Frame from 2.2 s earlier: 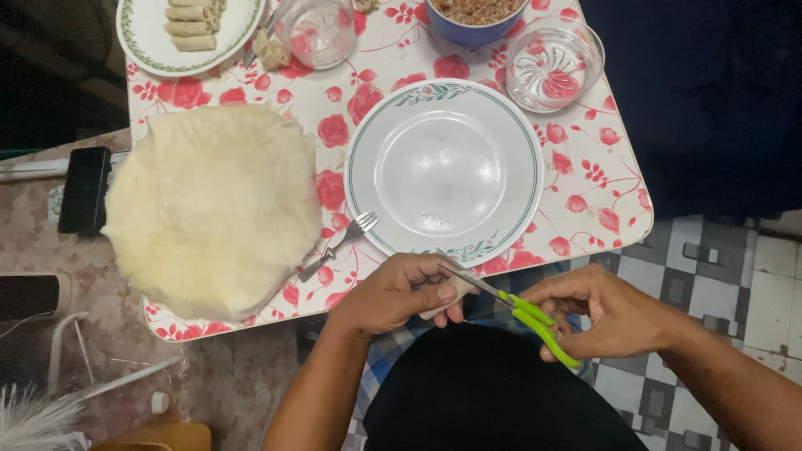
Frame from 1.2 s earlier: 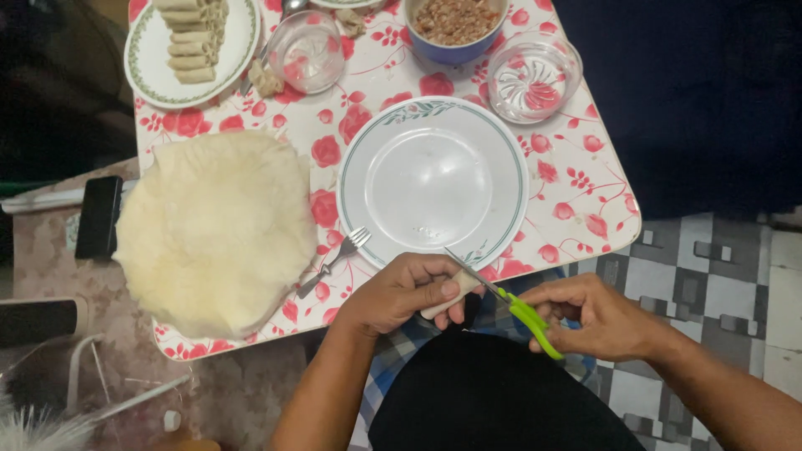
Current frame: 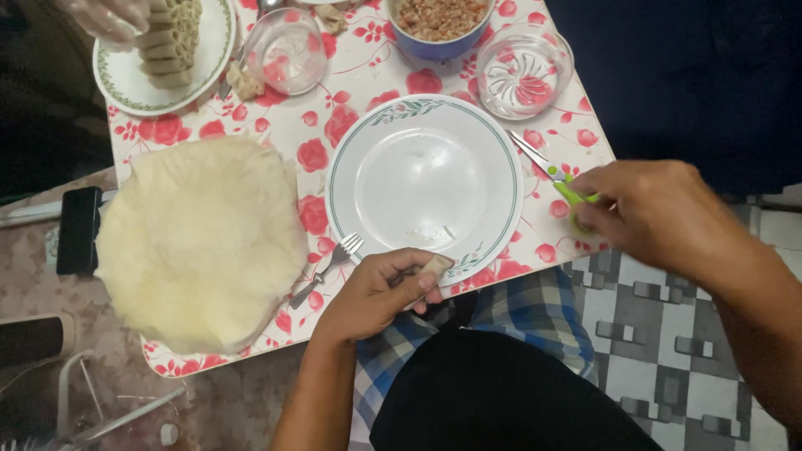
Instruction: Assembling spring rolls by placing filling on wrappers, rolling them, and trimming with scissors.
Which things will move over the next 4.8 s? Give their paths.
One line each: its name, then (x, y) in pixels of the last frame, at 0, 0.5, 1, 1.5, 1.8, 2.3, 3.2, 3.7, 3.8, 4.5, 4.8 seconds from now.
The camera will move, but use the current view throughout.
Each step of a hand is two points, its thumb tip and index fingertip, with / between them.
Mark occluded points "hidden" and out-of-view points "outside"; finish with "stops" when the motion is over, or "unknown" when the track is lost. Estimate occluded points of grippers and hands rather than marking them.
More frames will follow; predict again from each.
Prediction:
rolled spring roll: (429, 276) (427, 285) (420, 291) (407, 301) (399, 317) (354, 394) hidden hidden hidden hidden hidden
left hand: (434, 278)/(450, 268) (438, 298)/(424, 241) (439, 300)/(434, 279) (422, 307)/(416, 287) (395, 331)/(392, 314) (351, 404)/(341, 386) outside outside outside outside outside
right hand: (578, 225)/(570, 200) (444, 291)/(431, 262) (449, 281)/(440, 270) (432, 290)/(424, 277) (420, 312)/(408, 291) (371, 382)/(363, 362) outside/(269, 437) (319, 435)/(301, 412) (322, 432)/(303, 410) (333, 417)/(314, 390) (331, 418)/(315, 390)

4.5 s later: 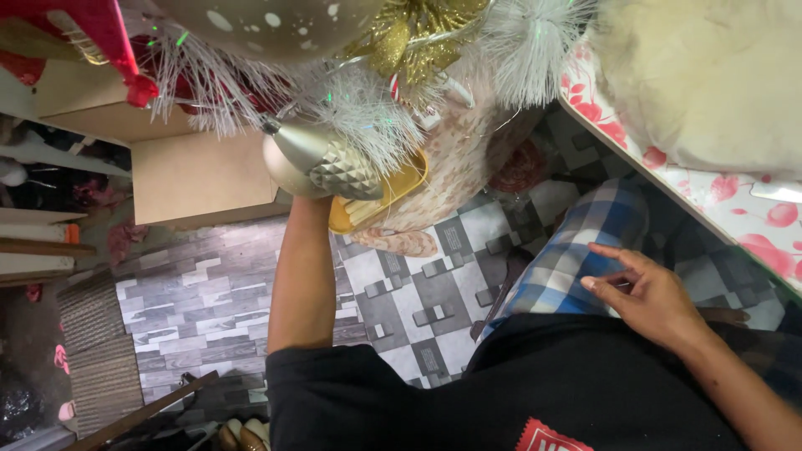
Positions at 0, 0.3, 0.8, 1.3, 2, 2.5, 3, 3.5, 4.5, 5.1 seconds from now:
left hand: (332, 200)/(325, 204) (325, 197)/(319, 202) (310, 183)/(305, 193) (304, 199)/(308, 196) (329, 171)/(321, 163) (325, 179)/(315, 169) (311, 218)/(301, 208) (324, 229)/(319, 220) (328, 233)/(328, 227) (324, 239)/(327, 238)
right hand: (587, 286)/(587, 248) (589, 286)/(591, 250) (588, 290)/(588, 253) (584, 293)/(584, 260) (591, 293)/(593, 259) (590, 295)/(593, 261) (594, 296)/(595, 266) (589, 295)/(590, 265) (588, 297)/(590, 269) (590, 292)/(590, 262)

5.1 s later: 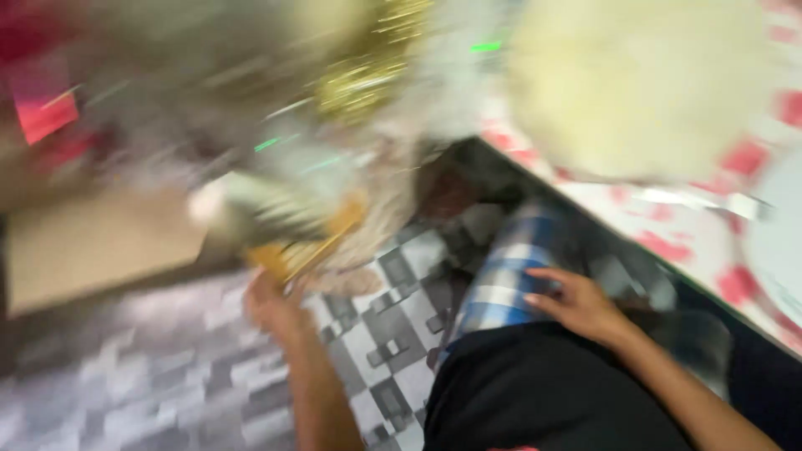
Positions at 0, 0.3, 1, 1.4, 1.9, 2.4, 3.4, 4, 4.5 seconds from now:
thin spring roll wrapper: hidden hidden hidden hidden hidden (662, 120) (661, 117) (795, 69) outside
left hand: (270, 274)/(273, 273) (259, 293)/(265, 294) (594, 155)/(577, 106) (614, 137)/(612, 129) (573, 135)/(551, 85) (610, 139)/(630, 115) (659, 126)/(666, 100) outside outside
right hand: (531, 301)/(528, 274) (538, 308)/(529, 278) (630, 328)/(612, 282) (664, 305)/(651, 262) (701, 189)/(714, 156) (705, 154)/(709, 146) (726, 123)/(721, 119) outside outside

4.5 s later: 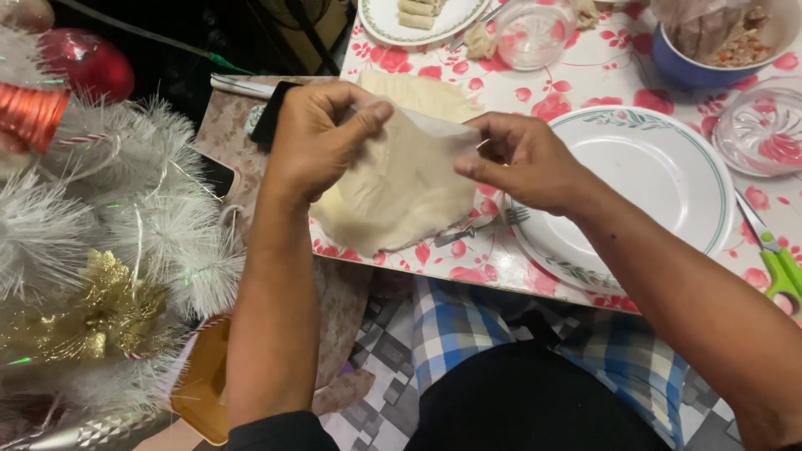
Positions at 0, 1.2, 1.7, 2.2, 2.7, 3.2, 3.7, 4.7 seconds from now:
thin spring roll wrapper: (420, 157) (606, 205) (607, 199) (606, 201) stops
metal fork: (482, 225) (482, 225) (482, 225) (482, 225) (482, 225) (482, 225) (481, 221) (495, 195)
left hand: (392, 107)/(386, 119) (591, 158)/(601, 141) (586, 158)/(603, 129) (580, 159)/(594, 127) (582, 161)/(593, 129) (499, 200)/(494, 179) (481, 229)/(481, 217) (515, 197)/(518, 192)
right hand: (456, 166)/(449, 143) (671, 195)/(661, 192) (666, 176)/(660, 174) (670, 168)/(663, 160) (672, 171)/(668, 161) (677, 172)/(690, 144) (688, 179)/(697, 164) (714, 191)/(712, 181)

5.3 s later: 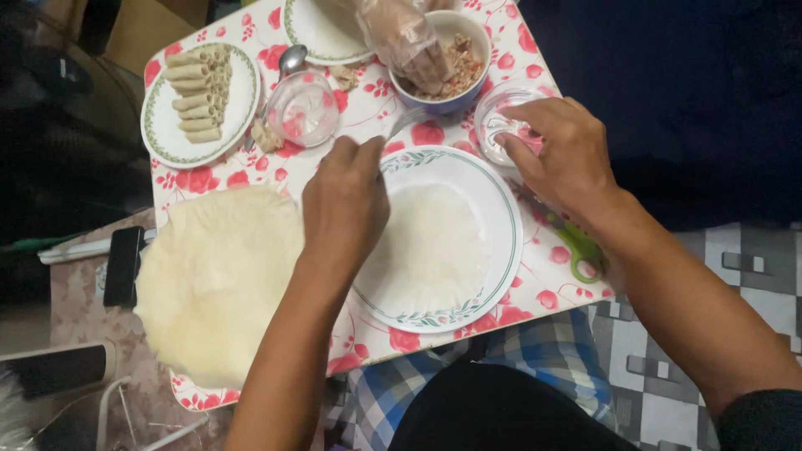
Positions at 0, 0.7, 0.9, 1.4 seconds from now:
metal fork: (391, 134) (455, 73) (450, 70) (436, 62)
left hand: (372, 167)/(381, 146) (441, 100)/(441, 95) (447, 100)/(446, 93) (425, 80)/(437, 76)
right hand: (502, 134)/(503, 117) (484, 90)/(481, 59) stops

